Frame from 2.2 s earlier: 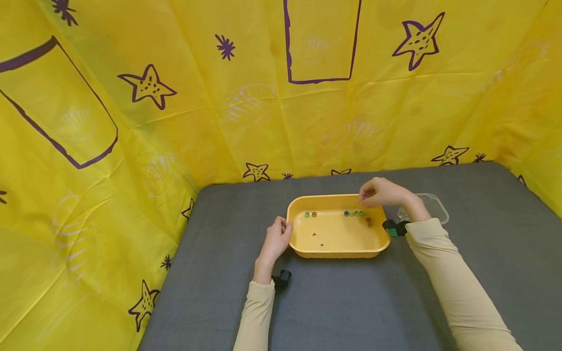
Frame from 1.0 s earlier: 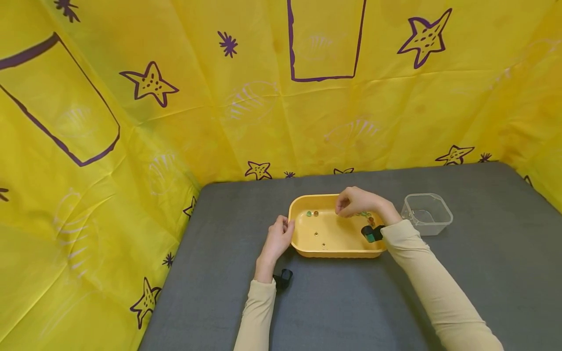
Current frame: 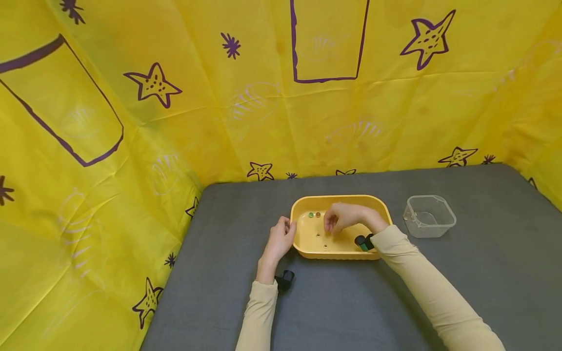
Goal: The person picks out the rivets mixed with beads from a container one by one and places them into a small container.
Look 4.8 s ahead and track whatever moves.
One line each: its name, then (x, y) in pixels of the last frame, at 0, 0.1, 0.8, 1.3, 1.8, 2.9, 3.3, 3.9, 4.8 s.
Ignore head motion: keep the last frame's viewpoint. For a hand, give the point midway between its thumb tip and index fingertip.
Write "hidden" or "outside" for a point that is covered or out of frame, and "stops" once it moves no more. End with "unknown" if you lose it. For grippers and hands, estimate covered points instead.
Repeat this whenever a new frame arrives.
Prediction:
small metal rivet: (326, 246) (326, 246) (326, 246) (326, 246) (326, 246) (325, 243) (329, 240) (334, 235) (345, 227)
right hand: (329, 235) (328, 236) (323, 245) (323, 248) (324, 248) (325, 244) (329, 240) (335, 234) (346, 227)

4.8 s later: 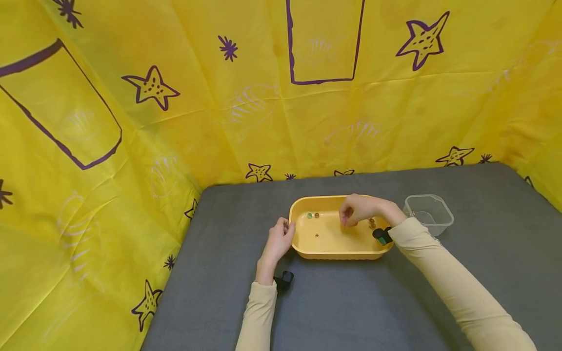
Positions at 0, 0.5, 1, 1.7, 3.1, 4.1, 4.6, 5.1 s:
small metal rivet: (343, 227) (350, 222) (356, 218) (368, 216) (390, 213) (407, 212) (414, 212) (418, 211)
right hand: (344, 227) (351, 224) (356, 219) (368, 216) (392, 212) (410, 211) (417, 212) (420, 212)

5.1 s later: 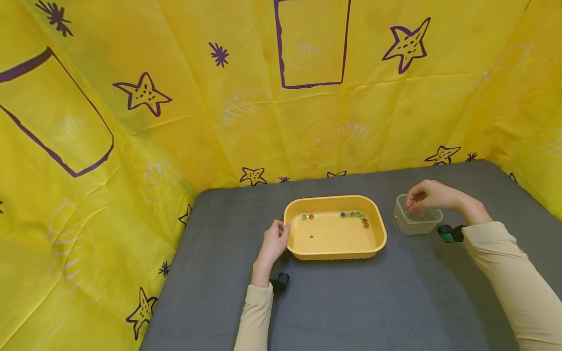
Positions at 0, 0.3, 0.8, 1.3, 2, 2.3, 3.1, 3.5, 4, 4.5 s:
right hand: (410, 210) (411, 209) (412, 208) (413, 206) (402, 202) (394, 201) (374, 202) (367, 202) (360, 204) (353, 206)

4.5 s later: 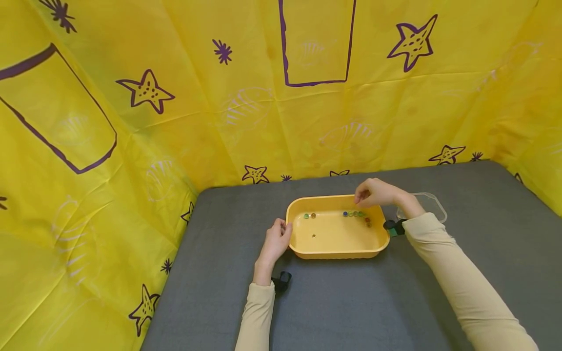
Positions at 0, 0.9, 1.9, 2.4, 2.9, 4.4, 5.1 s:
right hand: (356, 206) (341, 212) (326, 221) (322, 226) (318, 229) (310, 238) (311, 239)

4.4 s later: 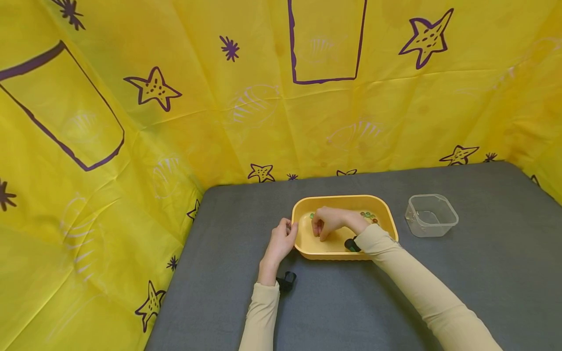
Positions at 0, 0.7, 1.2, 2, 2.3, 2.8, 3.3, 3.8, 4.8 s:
small metal rivet: (319, 236) (319, 237) (319, 236) (325, 233) (329, 230) (337, 225) (344, 220) (353, 215) (370, 210)
right hand: (316, 239) (317, 239) (318, 238) (325, 231) (329, 229) (337, 225) (345, 220) (354, 216) (373, 213)

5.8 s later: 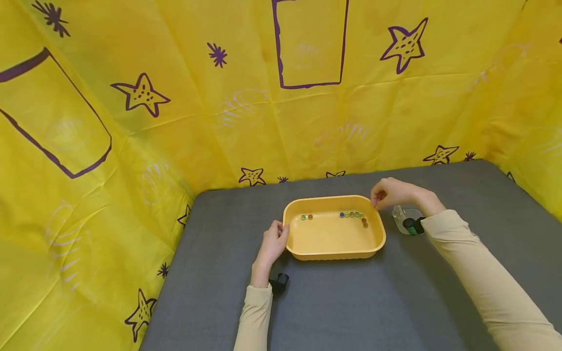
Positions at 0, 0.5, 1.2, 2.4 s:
small metal rivet: (375, 208) (386, 207) (401, 207) (415, 208)
right hand: (376, 208) (389, 207) (402, 207) (416, 208)

